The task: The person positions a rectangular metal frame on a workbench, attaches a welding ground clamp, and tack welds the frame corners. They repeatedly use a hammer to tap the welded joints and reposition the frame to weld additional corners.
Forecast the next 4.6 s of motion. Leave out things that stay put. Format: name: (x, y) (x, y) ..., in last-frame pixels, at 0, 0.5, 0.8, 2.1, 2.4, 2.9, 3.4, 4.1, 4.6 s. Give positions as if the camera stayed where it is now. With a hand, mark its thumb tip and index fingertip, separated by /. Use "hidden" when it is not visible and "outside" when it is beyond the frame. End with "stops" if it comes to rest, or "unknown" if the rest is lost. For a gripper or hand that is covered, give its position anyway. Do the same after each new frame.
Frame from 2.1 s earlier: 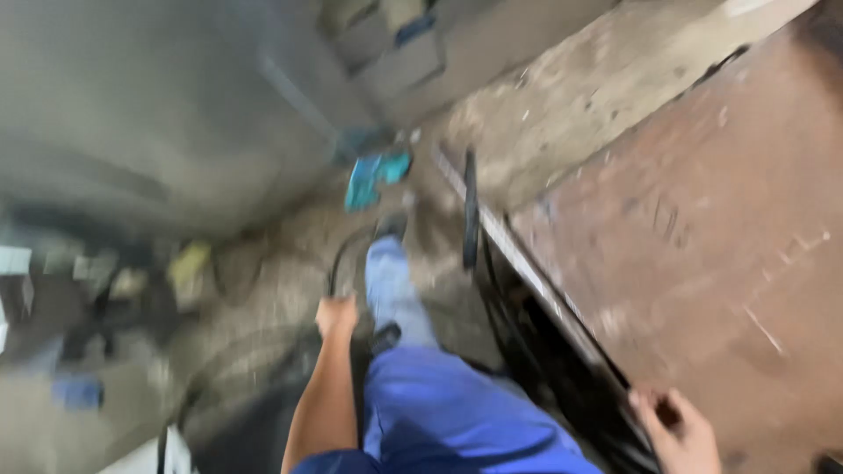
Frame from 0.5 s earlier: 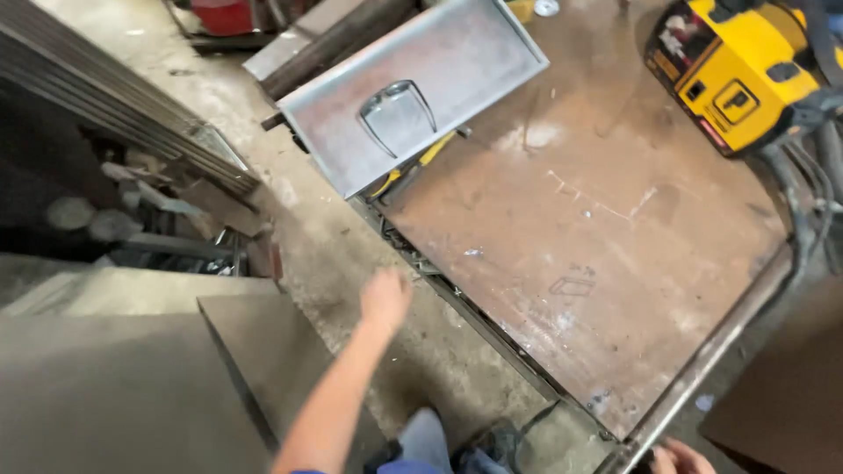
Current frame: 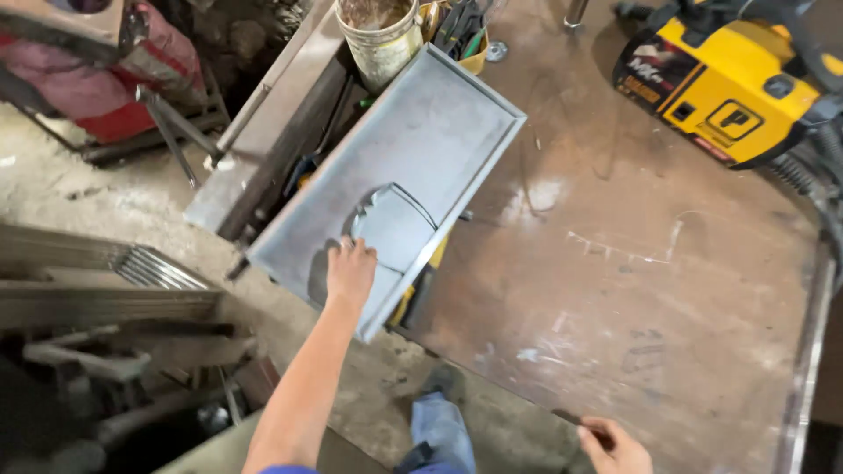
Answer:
rectangular metal tray frame: (393, 188) (393, 188) (393, 188) (393, 188) (396, 197) (370, 175) (517, 277) (500, 277) (584, 344)
dark safety glasses: (389, 224) (455, 305) (540, 459) hidden hidden hidden hidden hidden hidden
left hand: (365, 265)/(366, 258) (400, 290)/(409, 265) (449, 400)/(463, 364) (404, 189)/(378, 155) (347, 171)/(321, 162) (306, 171)/(285, 191) (477, 235)/(445, 255) (448, 252)/(419, 266) (580, 279)/(543, 279)
right hand: (585, 435)/(592, 426) (517, 339)/(553, 287) outside/(630, 425) outside (534, 343)/(536, 338) (544, 334)/(580, 315) (664, 428)/(710, 416) (811, 333)/outside outside

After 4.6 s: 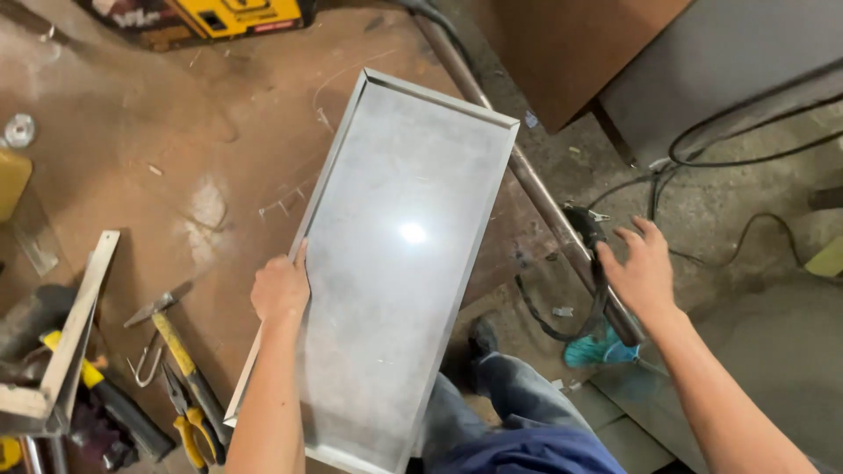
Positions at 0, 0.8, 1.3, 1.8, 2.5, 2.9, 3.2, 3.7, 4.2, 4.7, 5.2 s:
rectangular metal tray frame: (382, 270) (441, 182) (446, 179) (450, 176) (410, 232) (402, 255) (401, 260) (415, 257) (439, 194) stops
welding ground clamp: (659, 171) (659, 171) (659, 171) (624, 140) outside (426, 49) (414, 74) (430, 114) (438, 126) (436, 152) (436, 152)
left hand: (303, 246)/(290, 272) (493, 199)/(467, 175) unknown
right hand: (605, 249)/(621, 231) (615, 266)/(610, 271) (581, 245)/(580, 247) (597, 212)/(606, 211) (531, 105)/(514, 80) (459, 168)/(482, 161) (449, 163)/(474, 160) (444, 168)/(464, 167) (450, 139)/(467, 128) (508, 174)/(515, 167) (500, 180)/(503, 176)

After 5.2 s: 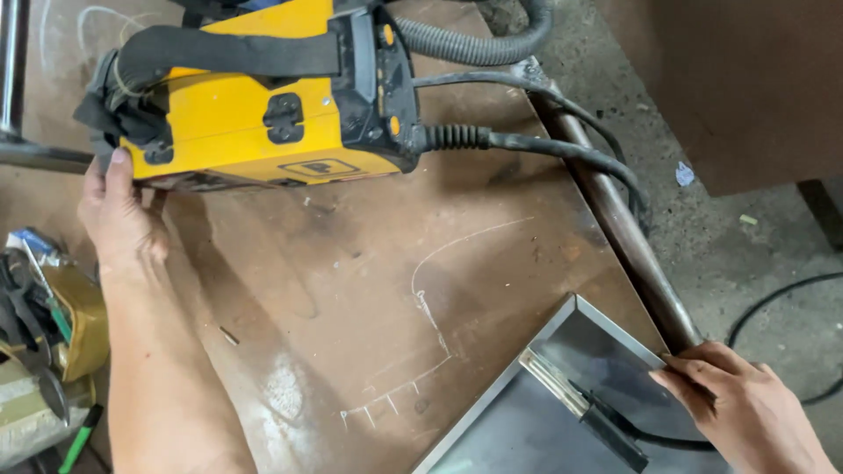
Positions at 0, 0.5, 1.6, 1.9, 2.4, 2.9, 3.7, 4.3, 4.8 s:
left hand: (120, 154)/(119, 142) (119, 158)/(124, 149) (129, 159)/(97, 106) (120, 159)/(110, 125) unknown
right hand: (667, 387)/(670, 373) (664, 388)/(674, 378) (666, 393)/(674, 381) (660, 393)/(668, 378) (658, 364)/(670, 357) outside outside outside outside

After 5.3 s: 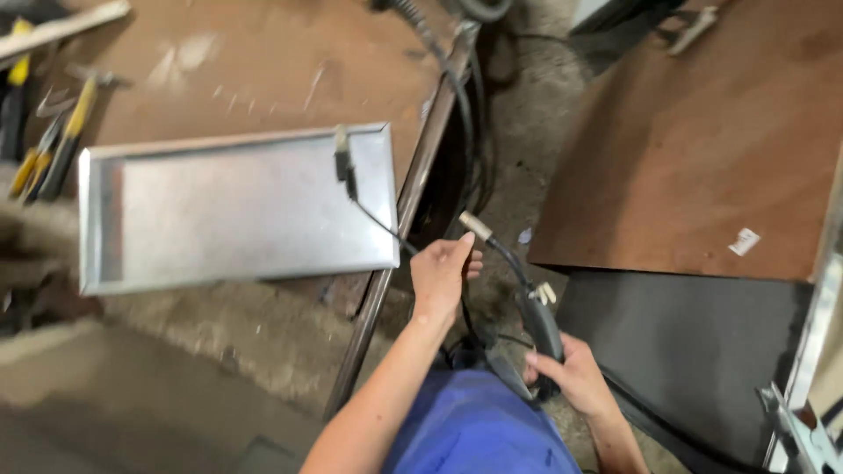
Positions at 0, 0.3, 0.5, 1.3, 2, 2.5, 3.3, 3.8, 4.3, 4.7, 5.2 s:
rectangular metal tray frame: (240, 208) (240, 208) (240, 208) (240, 208) (240, 208) (240, 208) (240, 208) (240, 208) (240, 233) (240, 228) (245, 219)
welding ground clamp: (345, 161) (345, 161) (345, 161) (352, 168) (375, 203) (374, 206) (369, 195) stops
black welding torch: (540, 323) (545, 263) (531, 226) (538, 158) (549, 139) (534, 121) (494, 51) (505, 118) (494, 119) (484, 105) (479, 97)
left hand: (463, 239)/(466, 247) (403, 224)/(381, 211) (398, 189)/(372, 176) (364, 179)/(350, 193) (360, 221)/(353, 215) (365, 227)/(356, 211) (354, 166)/(302, 149) (363, 125)/(339, 122) (363, 121)/(358, 127) stops
right hand: (527, 360)/(523, 342) (532, 297)/(536, 297) (522, 268)/(525, 271) (535, 198)/(537, 198) (546, 177)/(549, 178) (532, 163)/(534, 161) (508, 99)/(507, 96) (501, 160)/(504, 155) (503, 153)/(502, 148) (499, 137)/(498, 133) (493, 131)/(492, 126)

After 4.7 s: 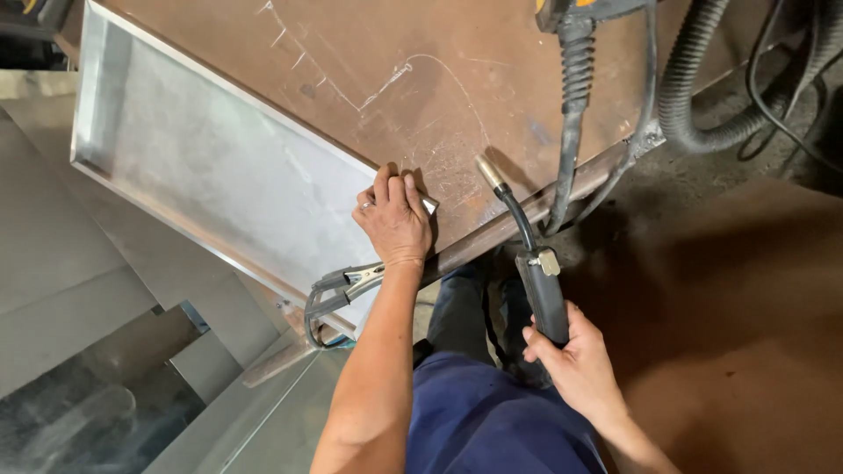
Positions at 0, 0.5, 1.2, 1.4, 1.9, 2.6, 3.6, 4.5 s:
black welding torch: (543, 292) (544, 282) (529, 219) (482, 174) (487, 153) (495, 126) (501, 84) (501, 84)
yellow-handled hammer: outside outside outside outside outside outside (521, 223) (494, 189)
left hand: (410, 181)/(404, 179) (413, 187)/(407, 174) (407, 181)/(393, 170) (323, 122)/(307, 116) outside (74, 45)/(50, 25) (470, 268)/(463, 258) (413, 179)/(410, 177)
right hand: (527, 333)/(533, 322) (527, 323)/(533, 313) (550, 272)/(534, 254) (484, 230)/(483, 198) unknown

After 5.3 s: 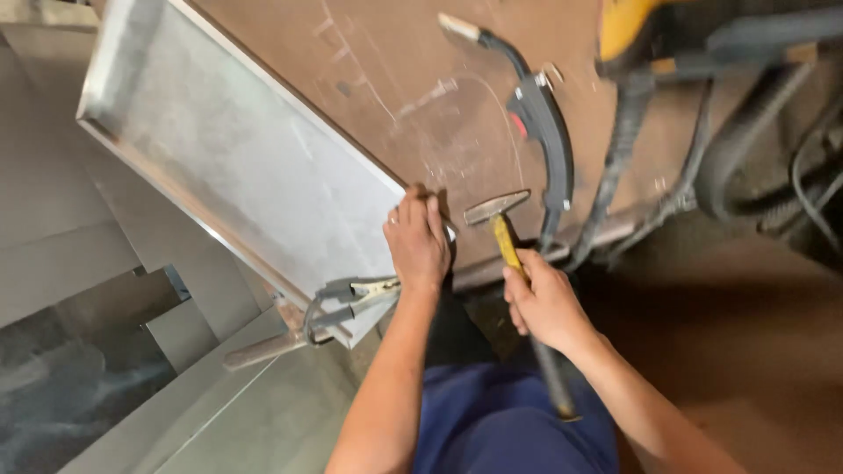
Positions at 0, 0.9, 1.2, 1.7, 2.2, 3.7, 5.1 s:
rectangular metal tray frame: (257, 165) (255, 206) (250, 203) (231, 219) (269, 199) stops
black welding torch: (540, 121) (540, 121) (540, 121) (540, 121) (540, 121) (608, 310) (558, 318)
yellow-handled hammer: (511, 261) (436, 312) (439, 313) (443, 322) (470, 217) (470, 208) (470, 208)
left hand: (438, 205)/(434, 206) (426, 287)/(416, 196) (424, 286)/(414, 195) (424, 287)/(414, 194) (423, 290)/(413, 192) (434, 275)/(403, 192) (432, 273)/(405, 191)
right hand: (505, 274)/(503, 258) (441, 304)/(458, 280) (438, 309)/(461, 283) (433, 306)/(463, 278) (468, 205)/(480, 189) (601, 318)/(585, 305) (544, 333)/(540, 308)

